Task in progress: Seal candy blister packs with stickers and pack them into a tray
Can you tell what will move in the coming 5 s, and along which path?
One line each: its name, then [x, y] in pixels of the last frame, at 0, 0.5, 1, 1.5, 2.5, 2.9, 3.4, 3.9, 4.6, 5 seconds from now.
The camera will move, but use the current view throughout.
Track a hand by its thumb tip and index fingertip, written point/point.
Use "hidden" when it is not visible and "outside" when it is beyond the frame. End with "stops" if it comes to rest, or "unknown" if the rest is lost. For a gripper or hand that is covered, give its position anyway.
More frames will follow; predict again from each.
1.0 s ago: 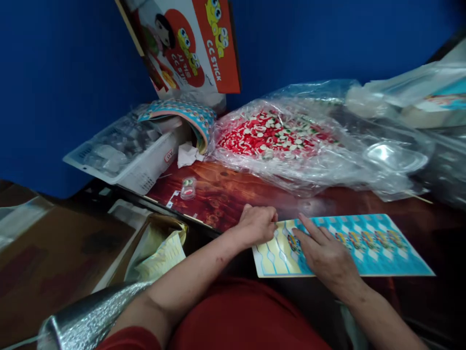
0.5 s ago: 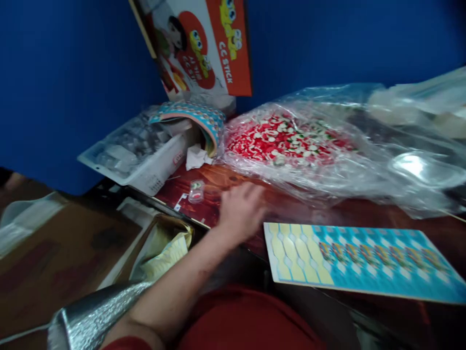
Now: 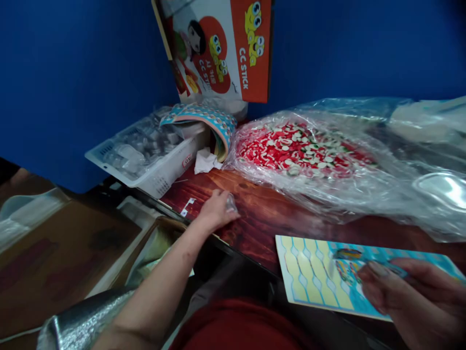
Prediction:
clear candy blister pack: [230, 204] [248, 213] [248, 213] [248, 213] [243, 207] [238, 214] [236, 225] stops
blue printed sticker strip: [283, 244] [260, 227] [250, 213] [248, 213] [243, 207] [240, 210] [238, 225] [238, 227] [239, 229] [241, 233]
left hand: [240, 217]/[232, 195] [245, 228]/[242, 221] [239, 211]/[239, 208] [238, 213]/[240, 212] [241, 211]/[239, 204] [232, 211]/[232, 205] [230, 222]/[232, 217] [238, 227]/[238, 217] [241, 228]/[239, 216] [236, 228]/[233, 203]

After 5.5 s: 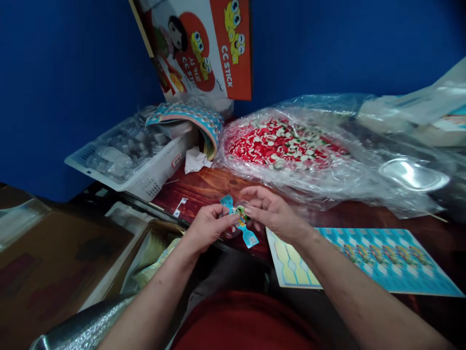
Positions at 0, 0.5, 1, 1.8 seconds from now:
clear candy blister pack: [237, 218] [284, 229] [281, 228] [286, 222]
blue printed sticker strip: [240, 222] [283, 230] [281, 233] [284, 226]
left hand: [241, 216]/[235, 224] [291, 223]/[277, 226] [285, 222]/[274, 221] [290, 221]/[278, 219]
right hand: [243, 211]/[242, 199] [288, 226]/[280, 211] [293, 242]/[288, 239] [301, 235]/[293, 238]

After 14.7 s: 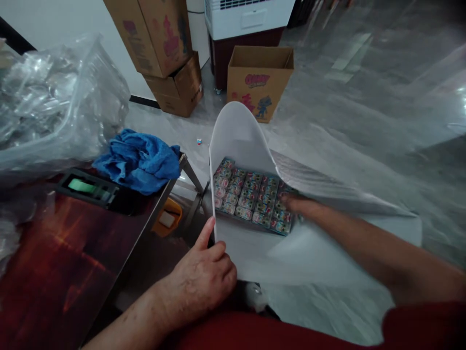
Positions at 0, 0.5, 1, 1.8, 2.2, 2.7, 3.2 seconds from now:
stickered candy blister pack: hidden [202, 216] hidden hidden [82, 214] stops
stickered candy blister pack: hidden [158, 201] hidden outside hidden hidden hidden
left hand: [236, 272]/[226, 274] [191, 318]/[194, 309] unknown
right hand: [272, 187]/[271, 184] [54, 269]/[78, 252] unknown

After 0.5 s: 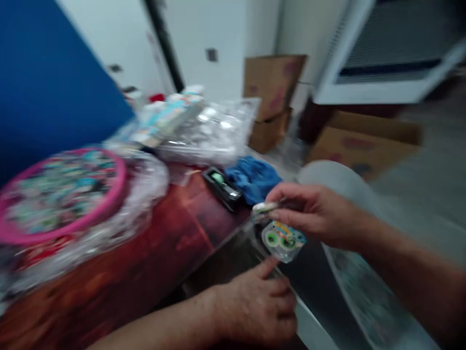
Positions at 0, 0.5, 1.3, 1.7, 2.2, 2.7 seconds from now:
stickered candy blister pack: [282, 240] hidden hidden [195, 191] stops
stickered candy blister pack: [264, 209] [47, 159] [71, 236] hidden hidden hidden
flat cardboard tray blank: hidden [140, 112] [140, 112] [153, 110] [141, 111] [146, 110]
left hand: [283, 316]/[279, 313] [26, 343]/[30, 326] [96, 258]/[48, 255] [122, 240]/[112, 229] [137, 146]/[140, 142] [142, 142]/[143, 140]
right hand: [268, 218]/[266, 215] [35, 165]/[44, 159] [131, 139]/[138, 135] [165, 127]/[162, 125] [165, 125]/[157, 128] [162, 120]/[158, 127]

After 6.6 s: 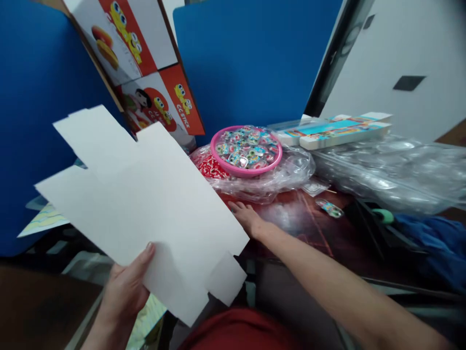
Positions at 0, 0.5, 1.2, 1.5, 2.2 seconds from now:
flat cardboard tray blank: [146, 209] [235, 237] [244, 226] [240, 220] [238, 216]
left hand: [154, 240]/[146, 231] [224, 239]/[226, 234] [213, 251]/[218, 245] [217, 231]/[215, 234] [231, 221]/[231, 209]
right hand: [229, 219]/[223, 210] [274, 268]/[263, 246] [275, 261]/[262, 254] [264, 235]/[258, 237] [242, 215]/[238, 201]

